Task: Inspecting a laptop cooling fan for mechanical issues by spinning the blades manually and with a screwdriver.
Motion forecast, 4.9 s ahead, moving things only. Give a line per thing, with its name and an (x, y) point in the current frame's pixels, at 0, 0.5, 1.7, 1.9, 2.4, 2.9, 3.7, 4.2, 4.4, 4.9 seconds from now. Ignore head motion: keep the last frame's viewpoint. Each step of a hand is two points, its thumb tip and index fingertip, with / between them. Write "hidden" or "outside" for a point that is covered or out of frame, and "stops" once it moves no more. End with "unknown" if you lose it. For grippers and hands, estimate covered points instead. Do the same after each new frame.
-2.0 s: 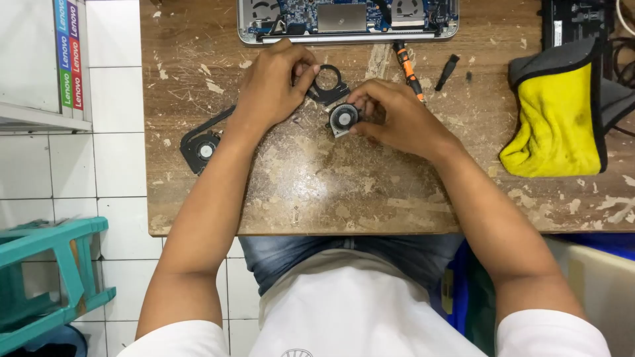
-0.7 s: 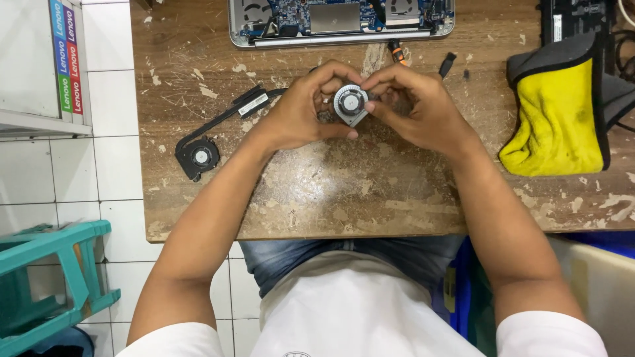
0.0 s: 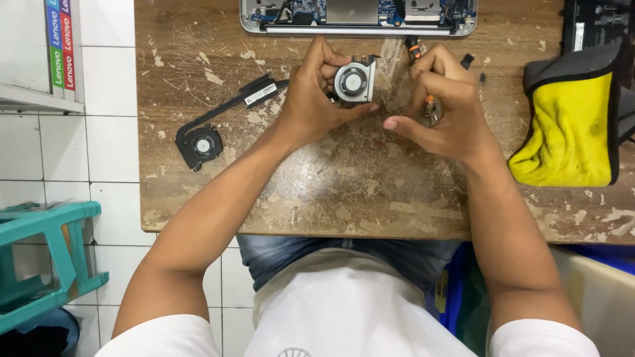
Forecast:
left hand: (373, 106)/(344, 68) (380, 108)/(351, 73) (375, 102)/(340, 61) (378, 106)/(345, 64) (378, 104)/(347, 65) (377, 105)/(348, 66) (375, 103)/(346, 66) (374, 98)/(335, 59) stops
right hand: (387, 123)/(416, 118) (372, 146)/(369, 64) (383, 117)/(388, 107) (377, 116)/(372, 77) (383, 113)/(401, 124) (375, 117)/(369, 71) (380, 108)/(376, 74) (375, 133)/(369, 65) (373, 144)/(365, 63) (371, 147)/(363, 62)

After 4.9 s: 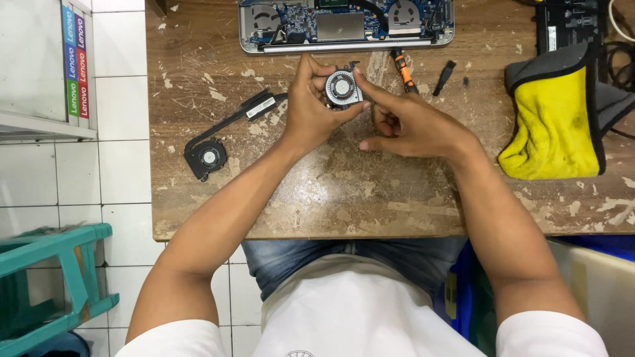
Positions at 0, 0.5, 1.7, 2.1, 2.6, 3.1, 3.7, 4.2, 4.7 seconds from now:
small silver and black cooling fan: (342, 88) (343, 89) (353, 99) (355, 100) (362, 94) (356, 95) (358, 99) (364, 102) (364, 100)
small black brush tool: (444, 77) (444, 77) (444, 77) (444, 77) (448, 65) (439, 72) (408, 66) (390, 80) (386, 87)
left hand: (364, 105)/(328, 70) (365, 107)/(330, 72) (376, 119)/(344, 87) (373, 121)/(343, 86) (371, 123)/(368, 73) (366, 110)/(369, 72) (358, 118)/(375, 79) (356, 107)/(379, 74) (357, 103)/(380, 71)
right hand: (364, 149)/(352, 72) (367, 147)/(352, 76) (396, 130)/(393, 116) (384, 139)/(377, 124) (431, 77)/(448, 55) (436, 95)/(439, 67) (405, 87)/(398, 53) (382, 91)/(378, 66) (380, 95)/(375, 87)

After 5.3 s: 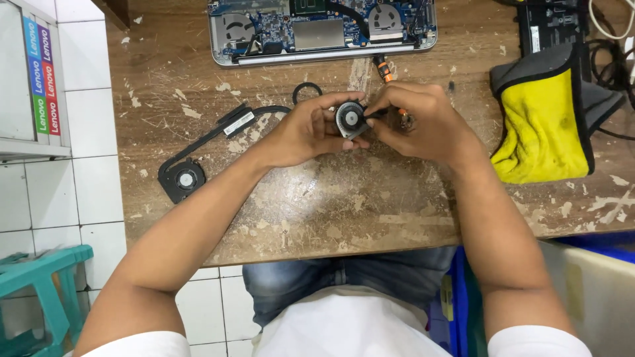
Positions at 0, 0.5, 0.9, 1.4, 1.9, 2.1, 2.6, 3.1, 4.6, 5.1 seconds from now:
small silver and black cooling fan: (350, 119) (354, 123) (358, 125) (361, 127) (362, 123) (356, 119) (361, 125) stops
small black brush tool: (377, 115) (388, 113) (386, 106) (374, 112) (378, 109) (375, 122) (381, 103) (381, 101) (376, 118) (381, 106)
left hand: (350, 148)/(369, 98) (352, 153)/(369, 104) (354, 153)/(374, 109) (355, 154)/(370, 132) (359, 148)/(369, 134) (359, 146)/(371, 127) (355, 152)/(372, 120) (357, 154)/(376, 108) (359, 152)/(377, 94) (359, 156)/(374, 99)
right hand: (369, 122)/(369, 115) (375, 124)/(377, 118) (369, 110)/(376, 107) (356, 119)/(362, 114) (363, 114)/(368, 112) (358, 129)/(360, 122) (368, 109)/(370, 106) (371, 108)/(371, 105) (361, 124)/(358, 122) (369, 111)/(366, 108)

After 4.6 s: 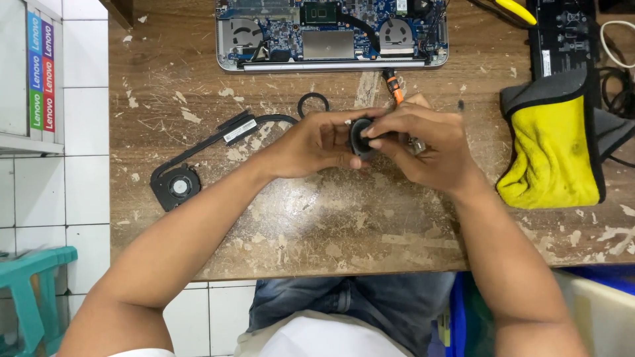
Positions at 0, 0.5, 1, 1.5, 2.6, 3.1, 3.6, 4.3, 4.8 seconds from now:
small silver and black cooling fan: (362, 137) (365, 139) (365, 137) (363, 134) (363, 134) (365, 140) (360, 123) (352, 123) (352, 126)
small black brush tool: (387, 136) (392, 123) (395, 115) (396, 113) (390, 118) (385, 127) (392, 137) (378, 123) (376, 124)
left hand: (364, 169)/(386, 110) (364, 173)/(382, 115) (363, 171)/(382, 112) (362, 167)/(378, 111) (365, 163)/(383, 107) (366, 171)/(382, 117) (364, 150)/(374, 101) (361, 155)/(360, 99) (363, 157)/(360, 101)
right hand: (368, 140)/(366, 138) (377, 127)/(374, 124) (384, 116)/(385, 111) (380, 115)/(379, 109) (379, 119)/(375, 115) (372, 133)/(371, 130) (378, 140)/(375, 141) (384, 123)/(383, 127) (379, 123)/(384, 131)

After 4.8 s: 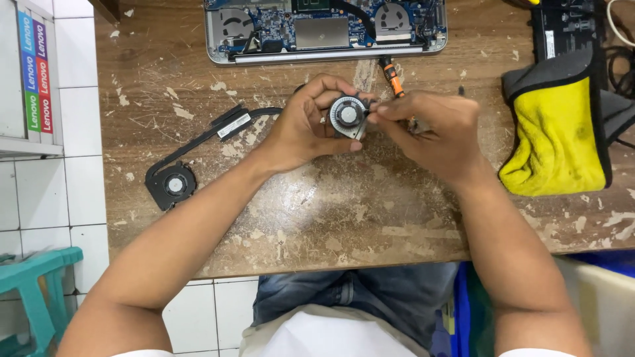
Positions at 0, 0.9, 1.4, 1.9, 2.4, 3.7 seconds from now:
small silver and black cooling fan: (348, 116) (350, 129) (348, 128) (349, 132) (350, 146) (350, 138)
small black brush tool: (373, 113) (393, 111) (391, 121) (377, 116) hidden hidden
left hand: (361, 147)/(357, 90) (361, 161)/(369, 109) (348, 157)/(369, 95) (347, 154)/(373, 98) (340, 158)/(372, 104) (350, 159)/(380, 117)
right hand: (376, 112)/(381, 120) (379, 112)/(395, 109) (370, 124)/(388, 116) (365, 123)/(359, 108) (355, 124)/(345, 117) (360, 119)/(358, 108)

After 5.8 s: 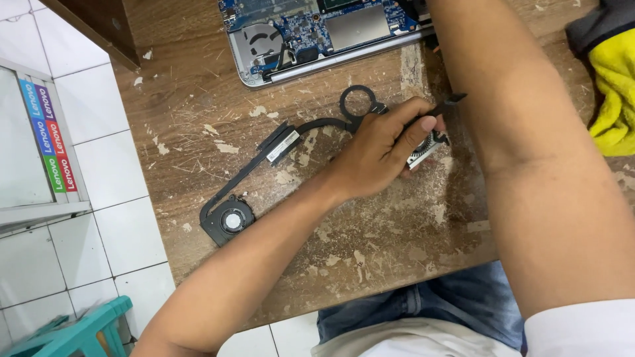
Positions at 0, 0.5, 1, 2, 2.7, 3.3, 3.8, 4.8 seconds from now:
small silver and black cooling fan: (425, 149) (422, 147) (424, 143) (412, 123) (410, 123) (416, 129) (402, 138) (405, 131)
left hand: (430, 123)/(446, 131) (427, 120)/(440, 131) (426, 117)/(438, 127) (450, 149)/(426, 98) (440, 147)/(428, 99) (446, 154)/(434, 105) (439, 153)/(438, 110) (438, 159)/(432, 107)

